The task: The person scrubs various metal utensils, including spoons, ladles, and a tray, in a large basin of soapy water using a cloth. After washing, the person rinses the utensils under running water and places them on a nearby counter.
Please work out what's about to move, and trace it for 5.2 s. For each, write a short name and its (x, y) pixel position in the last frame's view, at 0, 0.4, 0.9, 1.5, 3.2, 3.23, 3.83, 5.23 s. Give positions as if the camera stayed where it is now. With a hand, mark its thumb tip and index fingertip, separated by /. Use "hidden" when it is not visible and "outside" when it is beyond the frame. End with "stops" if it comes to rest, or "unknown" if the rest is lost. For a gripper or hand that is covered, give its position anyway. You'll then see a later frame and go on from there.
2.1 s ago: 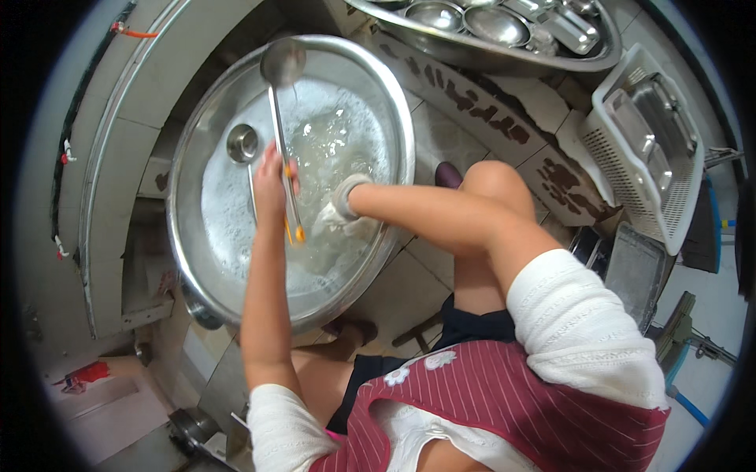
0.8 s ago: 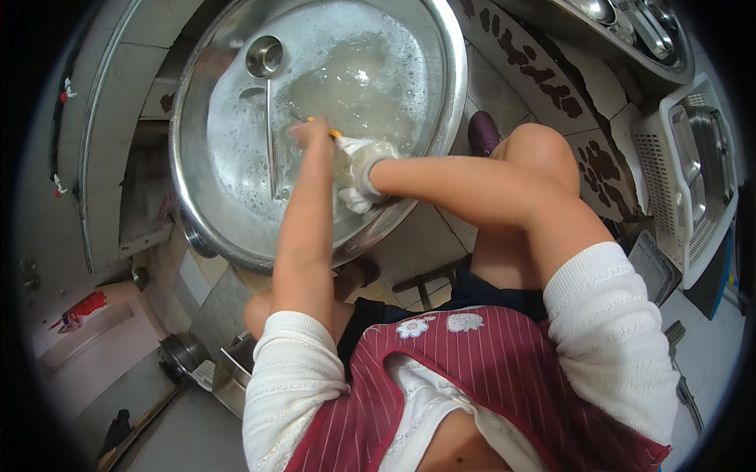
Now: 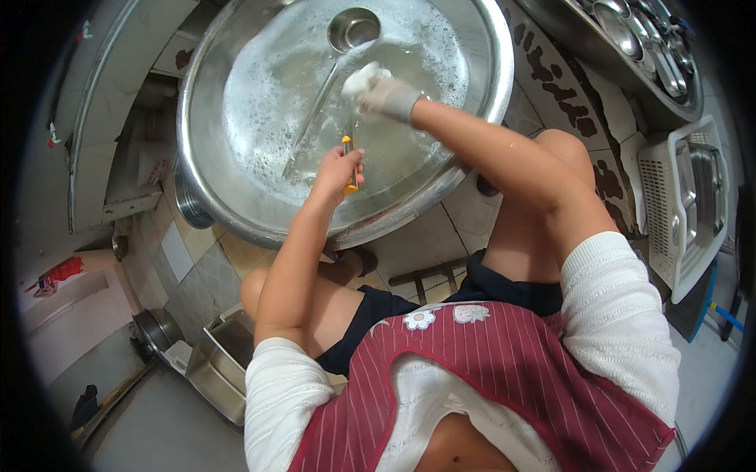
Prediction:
steel ladle with orange grip: (351, 139) (363, 150) (358, 148) (353, 135) (334, 34) outside hidden hidden
deep all-steel ladle: (327, 83) (327, 83) (327, 83) (327, 83) (327, 83) (327, 83) (349, 72) (320, 133)
white dishcloth: (364, 83) (371, 98) (377, 80) (364, 90) (371, 101) (376, 104) (415, 118) (392, 116)
left hand: (356, 154)/(351, 160) (356, 202)/(349, 186) (349, 211)/(344, 185) (342, 190)/(339, 177) (327, 104)/(316, 74) (340, 67)/(326, 36) (316, 158)/(309, 143) (308, 159)/(311, 174)
right hand: (351, 106)/(357, 99) (387, 98)/(397, 84) (396, 85)/(400, 76) (380, 88)/(382, 83) (376, 88)/(372, 97) (368, 100)/(366, 106) (397, 104)/(396, 99) (410, 92)/(411, 83)

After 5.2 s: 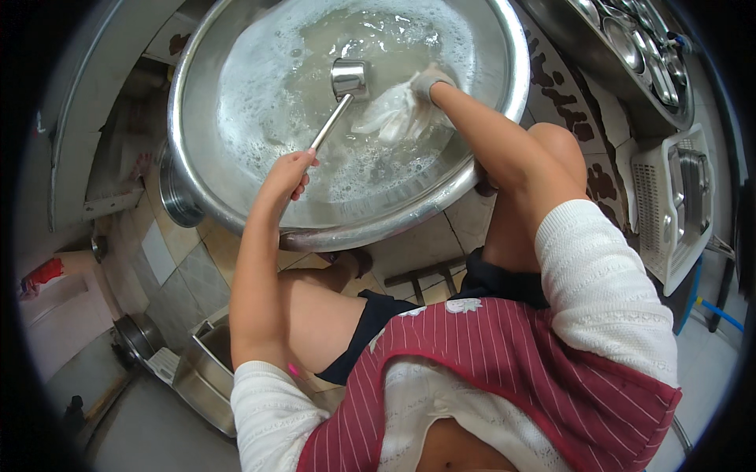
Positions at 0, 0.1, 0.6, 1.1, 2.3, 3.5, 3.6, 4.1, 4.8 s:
deep all-steel ladle: (331, 123) (334, 128) (358, 134) (357, 124) (361, 157) (351, 149) (334, 148) (364, 163) (335, 144)
white dishcloth: (395, 113) (393, 115) (420, 97) (385, 123) (393, 83) (368, 98) (338, 112) (392, 98) (403, 75)
left hand: (313, 150)/(315, 167) (316, 155)/(320, 174) (333, 167)/(324, 186) (353, 149)/(336, 156) (368, 183)/(363, 176) (361, 154)/(368, 153) (347, 154)/(346, 158) (385, 184)/(371, 186) (351, 186)/(340, 183)
right hand: (415, 89)/(415, 81) (407, 87)/(405, 79) (388, 56)/(387, 67) (366, 79)/(353, 89) (386, 75)/(385, 67) (344, 90)/(357, 90) (322, 128)/(350, 105) (377, 57)/(387, 61) (390, 25)/(379, 36)

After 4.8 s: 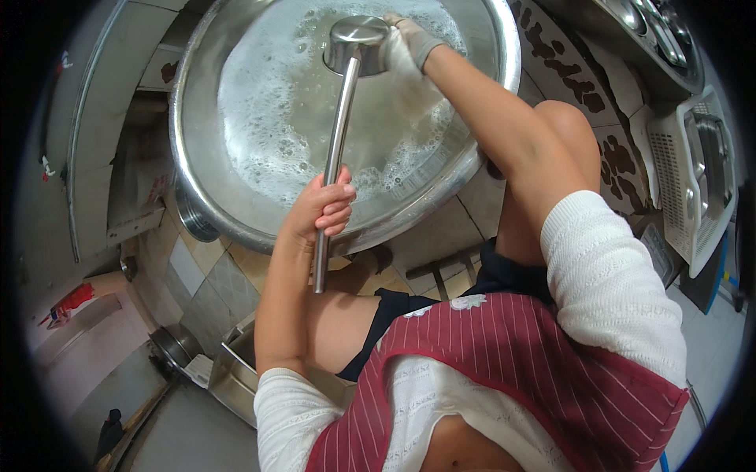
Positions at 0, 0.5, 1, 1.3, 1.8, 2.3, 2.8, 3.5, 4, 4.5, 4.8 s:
deep all-steel ladle: (337, 142) (333, 125) (337, 134) (356, 139) (359, 138) (341, 127) (298, 59) hidden hidden hidden hidden
white dishcloth: (402, 61) (372, 104) (385, 96) (390, 111) (393, 120) (382, 111) (392, 156) (401, 151) (428, 120) (423, 104) (412, 116)
rectangular steel pan: (236, 375) (236, 375) (236, 375) (236, 375) (236, 375) (236, 375) (236, 375) (236, 375) (236, 375) (236, 375) (250, 400)
left hand: (352, 186)/(341, 184) (342, 141)/(336, 153) (341, 166)/(328, 157) (360, 169)/(348, 165) (362, 168)/(347, 161) (342, 155)/(331, 149) (306, 121)/(286, 92) (270, 123)/(268, 116) (258, 285)/(264, 282) (296, 405)/(304, 390) (302, 391)/(300, 390)
right hand: (380, 11)/(370, 24) (325, 75)/(331, 78) (364, 64)/(363, 46) (384, 90)/(377, 84) (379, 84)/(384, 74) (373, 103)/(387, 93) (392, 155)/(390, 144) (397, 142)/(397, 134) (427, 125)/(427, 113) (431, 116)/(429, 103) (425, 124)/(421, 109)

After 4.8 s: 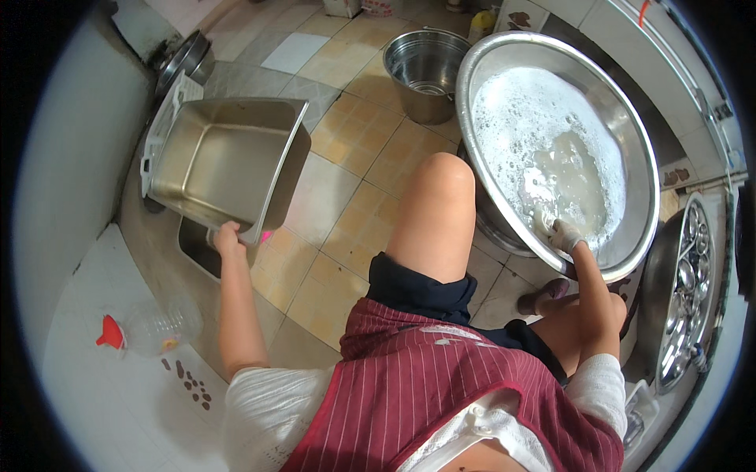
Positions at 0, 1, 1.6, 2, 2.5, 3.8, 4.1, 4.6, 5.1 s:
white dishcloth: (548, 227) (543, 229) (552, 227) (557, 227) (546, 223) (575, 240) (563, 238) (535, 229) (564, 185)
rectangular steel pan: (230, 163) (365, 118) (365, 129) stops
rectangular steel pan: (203, 245) (203, 245) (203, 245) (236, 195) (259, 263) (289, 279) stops
pink plastic colander: (265, 236) (265, 236) (265, 236) (265, 236) (265, 236) (235, 190) (244, 175) (326, 83) (361, 55)
pile of metal spoons: hidden hidden hidden hidden (241, 191) (249, 199) (257, 183) (315, 93) (333, 97)
left hand: (234, 224)/(231, 221) (300, 152)/(298, 144) (334, 163)/(326, 161) (236, 224)/(252, 218) (273, 320)/(278, 312) (247, 225)/(254, 225) (238, 228)/(235, 229) (264, 135)/(270, 135) (258, 153)/(258, 152)
right hand: (549, 238)/(554, 231) (545, 241)/(550, 238) (553, 242)/(557, 238) (554, 239)/(560, 236) (549, 236)/(552, 233) (569, 245)/(574, 241) (561, 247)/(564, 238) (535, 252)/(540, 244) (521, 182)/(529, 161)

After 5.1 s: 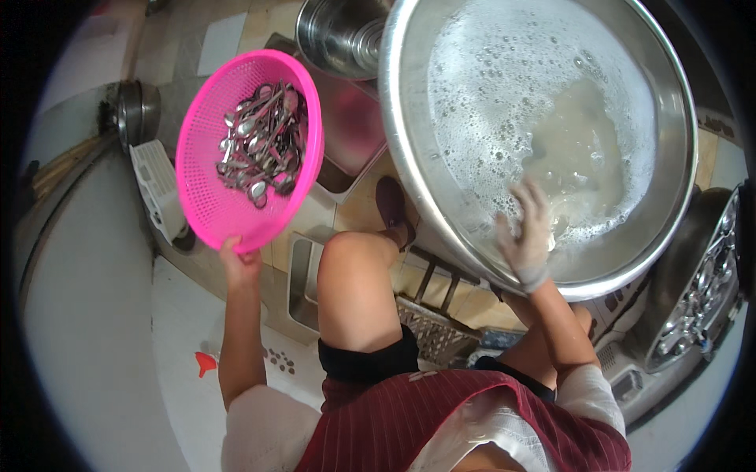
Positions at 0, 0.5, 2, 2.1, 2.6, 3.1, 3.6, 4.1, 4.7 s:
pink plastic colander: (249, 151) (262, 268) (222, 266) (192, 263) hidden hidden hidden hidden hidden
pile of metal spoons: (263, 142) (269, 260) (248, 242) (225, 227) hidden hidden hidden hidden hidden
steel bucket: (343, 33) (434, 37) hidden hidden outside hidden hidden hidden hidden
left hand: (237, 234)/(236, 229) (264, 339)/(265, 337) (256, 357)/(251, 339) (248, 357)/(245, 352) unknown
right hand: (502, 214)/(515, 188) (407, 106)/(416, 100) (373, 186)/(379, 189) (418, 140)/(421, 143) unknown

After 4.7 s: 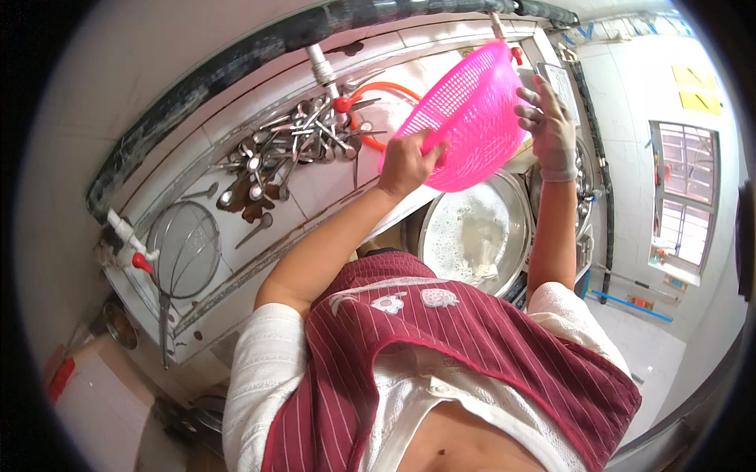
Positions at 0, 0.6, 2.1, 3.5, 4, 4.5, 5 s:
pink plastic colander: (458, 120) (433, 114) (380, 156) (341, 144) (341, 140) (339, 142) (340, 146)
left hand: (446, 146)/(437, 143) (375, 113)/(378, 114) (333, 205)/(333, 199) (314, 207)/(302, 193) stops
right hand: (544, 90)/(534, 82) (484, 157)/(463, 157) (406, 223)/(401, 208) (336, 146)/(329, 138) (342, 140)/(336, 128) (333, 147)/(332, 145) (326, 139)/(329, 137)

